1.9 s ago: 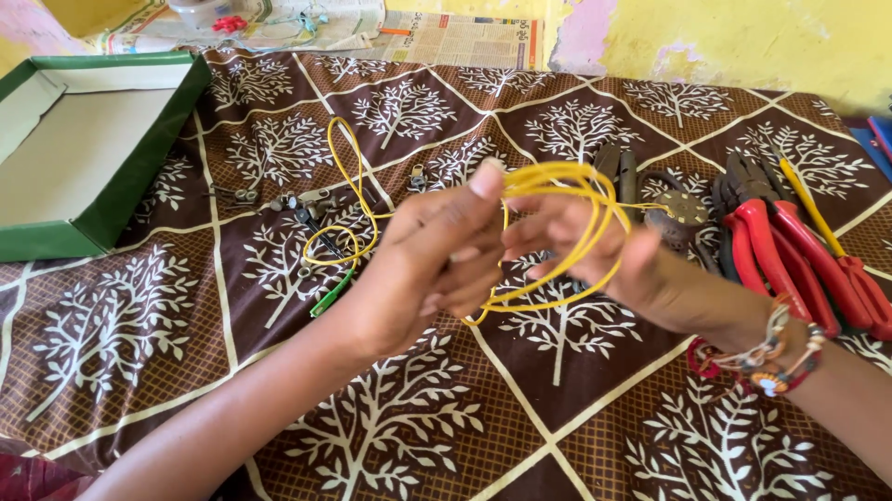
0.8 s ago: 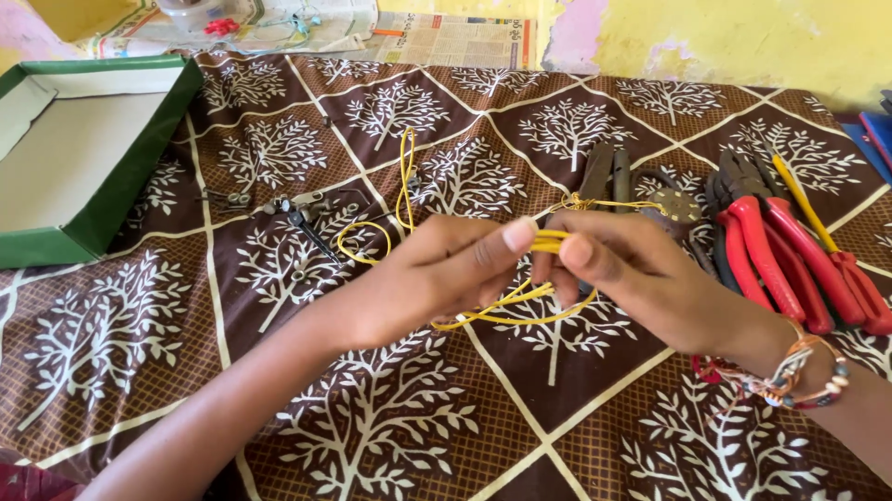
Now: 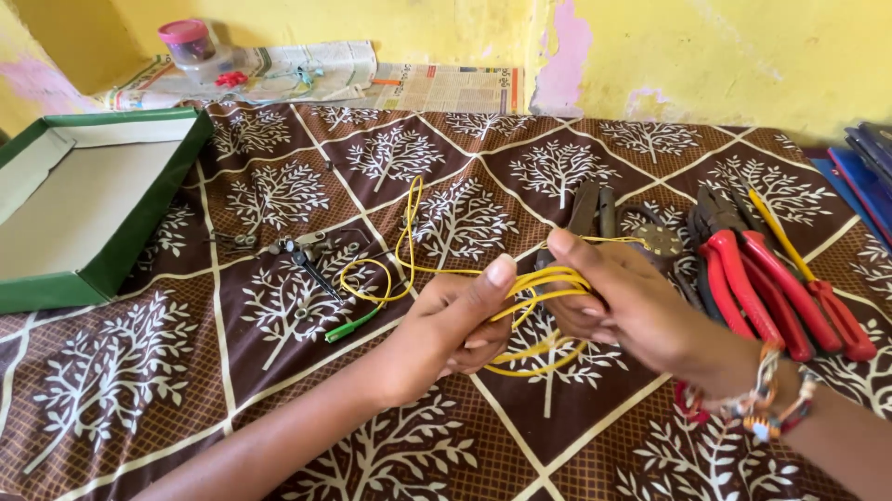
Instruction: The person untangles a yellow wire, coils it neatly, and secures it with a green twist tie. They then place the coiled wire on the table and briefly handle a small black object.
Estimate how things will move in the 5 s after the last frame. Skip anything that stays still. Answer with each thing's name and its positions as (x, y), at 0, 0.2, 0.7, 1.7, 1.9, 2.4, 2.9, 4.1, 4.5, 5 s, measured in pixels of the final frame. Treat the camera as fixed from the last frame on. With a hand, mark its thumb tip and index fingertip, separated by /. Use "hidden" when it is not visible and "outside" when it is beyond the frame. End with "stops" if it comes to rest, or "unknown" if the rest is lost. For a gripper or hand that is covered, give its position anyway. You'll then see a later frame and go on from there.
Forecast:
yellow cable with green connector: (541, 313) (558, 331) (537, 309) (568, 331) (566, 323) (544, 332) (570, 352) (517, 323) (515, 324) (543, 283)
left hand: (497, 265)/(475, 335) (532, 311)/(553, 369) (489, 262)/(481, 362) (520, 308)/(497, 403) (538, 311)/(504, 387) (506, 282)/(495, 388) (531, 318)/(502, 410) (509, 261)/(514, 334) (500, 255)/(526, 319) (510, 269)/(540, 271)
right hand: (562, 233)/(597, 306) (576, 249)/(551, 331) (593, 235)/(621, 309) (634, 229)/(656, 307) (596, 225)/(576, 327) (590, 246)/(637, 332) (624, 318)/(564, 354) (543, 321)/(525, 340) (556, 300)/(572, 341) (621, 216)/(658, 276)

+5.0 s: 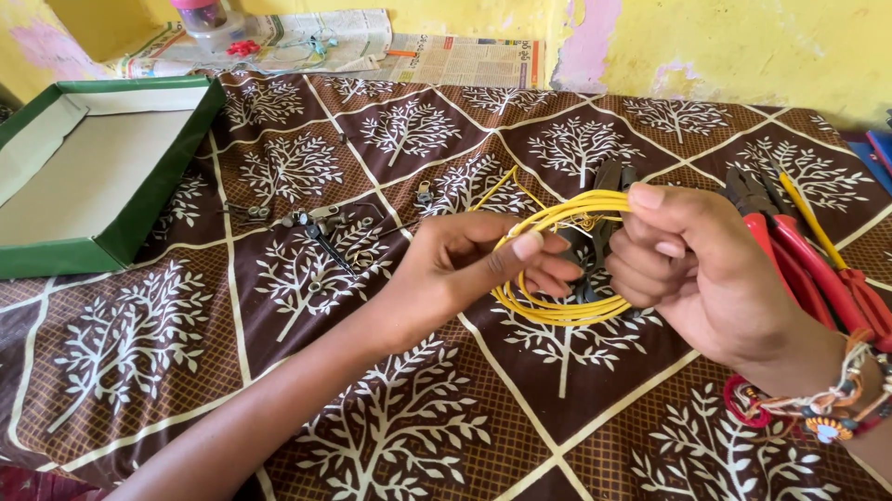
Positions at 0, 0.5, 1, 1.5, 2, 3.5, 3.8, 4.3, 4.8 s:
yellow cable with green connector: (564, 257) (570, 245) (557, 265) (559, 302) (550, 287) (544, 305) (518, 304) (492, 286) (511, 294)
left hand: (533, 241)/(562, 246) (526, 235)/(522, 205) (527, 244)/(526, 229) (539, 281)/(543, 263) (537, 302)/(548, 283) (548, 339)/(525, 351) (522, 323)/(523, 305) (524, 315)/(503, 312) (531, 316)/(501, 290)
right hand: (649, 191)/(684, 253) (659, 187)/(694, 245) (588, 235)/(590, 279) (561, 259)/(587, 308) (585, 242)/(592, 292) (564, 266)/(523, 263) (528, 291)/(553, 289) (522, 362)/(536, 367) (505, 391)/(546, 378)

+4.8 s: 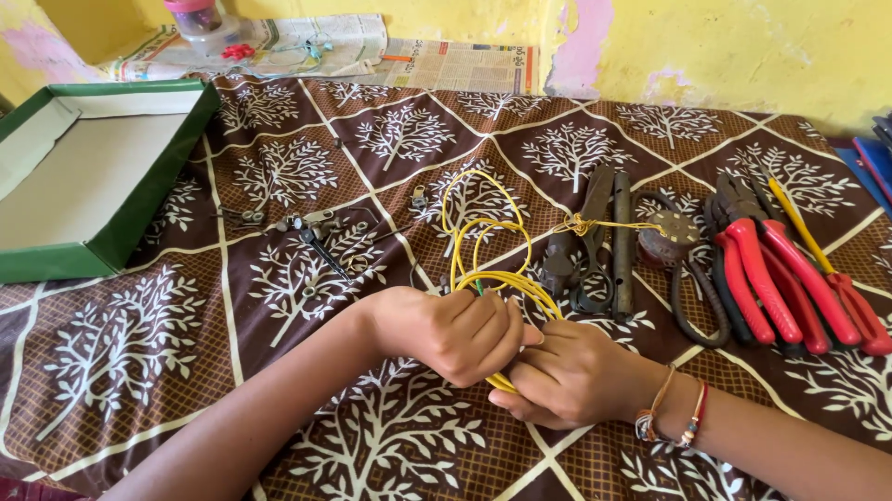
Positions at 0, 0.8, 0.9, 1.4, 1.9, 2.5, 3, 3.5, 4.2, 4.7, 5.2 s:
yellow cable with green connector: (505, 299) (557, 276) (557, 275) (563, 305) (545, 298) (482, 240) (472, 221) (488, 244) (481, 244) (490, 253) (493, 259)
left hand: (525, 322)/(495, 295) (535, 285)/(539, 285) (546, 285)/(542, 303) (572, 314)/(593, 335) (546, 310)/(555, 317) (458, 218)/(470, 233) (449, 202)/(456, 219) (468, 223)/(467, 244) (471, 219)/(463, 241) (484, 239)/(480, 258) (491, 252)/(499, 267)
right hand: (499, 396)/(540, 383) (654, 199)/(652, 279) (651, 205)/(649, 283) (612, 245)/(576, 311) (588, 231)/(595, 298) (562, 468)/(522, 394) (590, 373)/(557, 329) (558, 329)/(540, 317) (520, 451)/(536, 386) (503, 342)/(539, 342) (503, 327)/(514, 259)

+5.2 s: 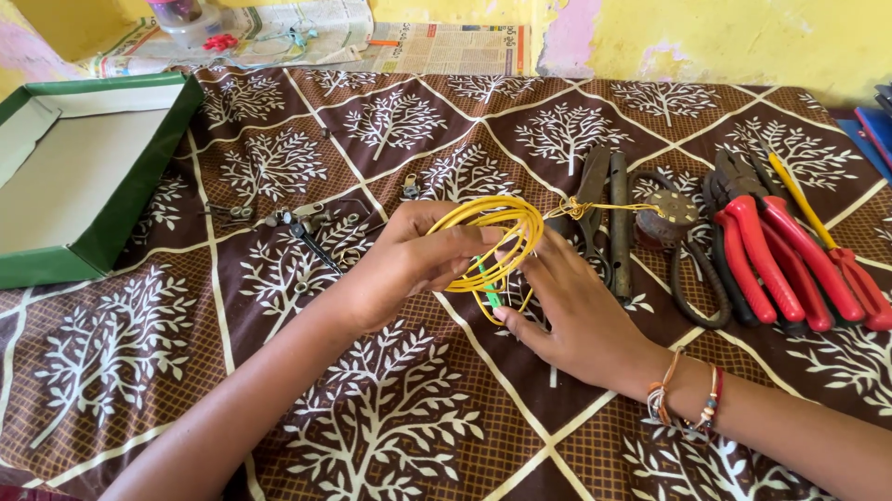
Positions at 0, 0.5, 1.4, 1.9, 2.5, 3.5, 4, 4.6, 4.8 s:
yellow cable with green connector: (488, 246) (482, 244) (437, 193) (437, 197) (437, 197) (446, 202) (490, 241) (537, 287) (531, 274)
left hand: (485, 239)/(494, 254) (483, 230)/(492, 247) (408, 150)/(389, 194) (417, 156)/(396, 198) (411, 171)/(416, 188) (421, 170)/(407, 199) (497, 245)/(503, 253) (532, 308)/(540, 280) (503, 267)/(538, 241)
right hand: (500, 315)/(510, 245) (492, 326)/(513, 279) (570, 260)/(554, 208) (524, 276)/(538, 272) (603, 248)/(582, 255) (523, 287)/(557, 267) (512, 304)/(540, 216) (589, 277)/(564, 246) (610, 262)/(565, 227)

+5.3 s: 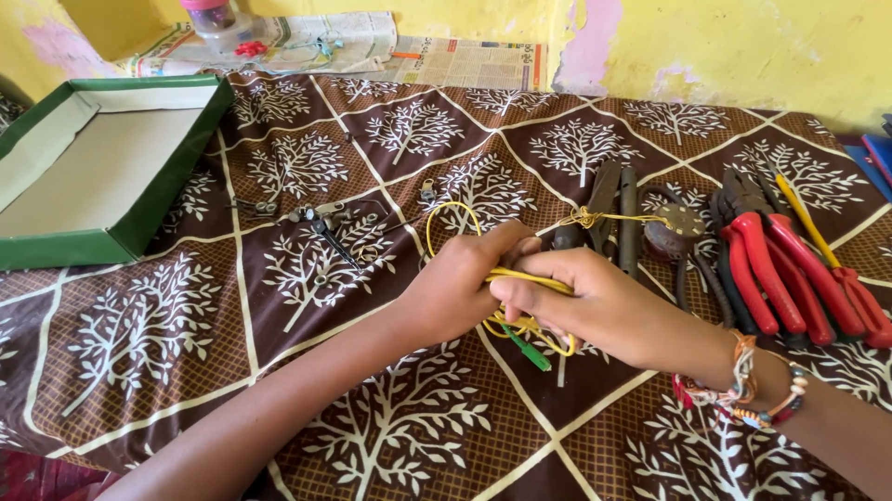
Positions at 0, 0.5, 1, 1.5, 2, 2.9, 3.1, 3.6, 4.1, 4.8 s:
yellow cable with green connector: (523, 292) (525, 274) (542, 278) (537, 285) (537, 265) (516, 358) (533, 297) (536, 317) (544, 281) (542, 296)
left hand: (522, 280)/(530, 250) (516, 259)/(524, 266) (549, 269)/(541, 298) (536, 291)/(550, 296) (542, 262)/(550, 265) (513, 418)/(506, 418) (558, 320)/(555, 346) (532, 342)/(519, 330) (575, 327)/(547, 358) (536, 268)/(535, 294)
right hand: (506, 292)/(517, 325) (567, 252)/(544, 265) (573, 220)/(558, 273) (539, 242)/(548, 296) (599, 200)/(614, 271) (561, 361)/(577, 390) (585, 264)/(583, 317) (524, 346)/(555, 322) (640, 226)/(650, 296) (536, 255)/(528, 286)

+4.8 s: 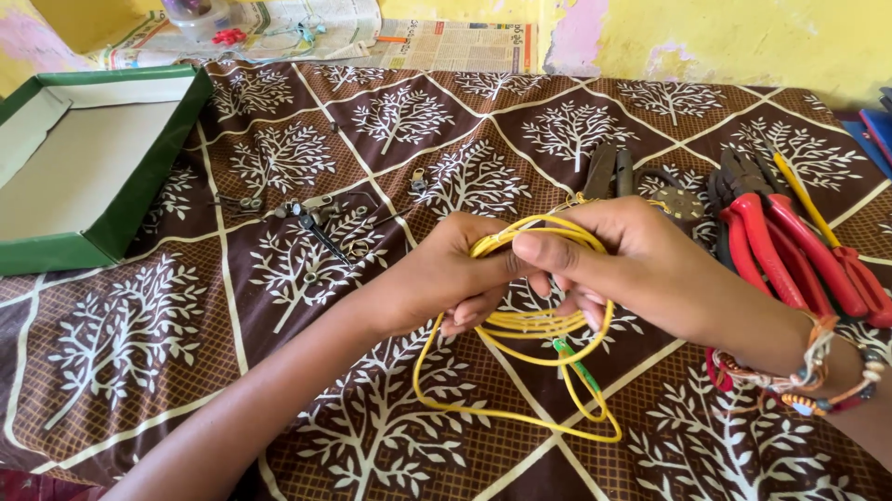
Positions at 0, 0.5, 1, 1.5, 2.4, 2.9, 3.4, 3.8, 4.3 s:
yellow cable with green connector: (537, 289) (524, 282) (534, 251) (538, 292) (546, 290) (545, 270) (489, 199) (458, 176) (472, 188)
left hand: (530, 261)/(529, 287) (538, 266)/(529, 327) (524, 228)/(528, 273) (534, 285)/(522, 316) (543, 273)/(541, 294) (535, 247)/(543, 286) (448, 151)/(455, 224) (408, 124)/(420, 197) (446, 145)/(449, 213)
right hand: (529, 247)/(522, 279) (589, 199)/(634, 261) (584, 171)/(599, 242) (530, 224)/(538, 280) (545, 218)/(577, 279) (584, 175)/(564, 230) (583, 370)/(557, 356) (617, 306)/(587, 293) (692, 75)/(664, 91)

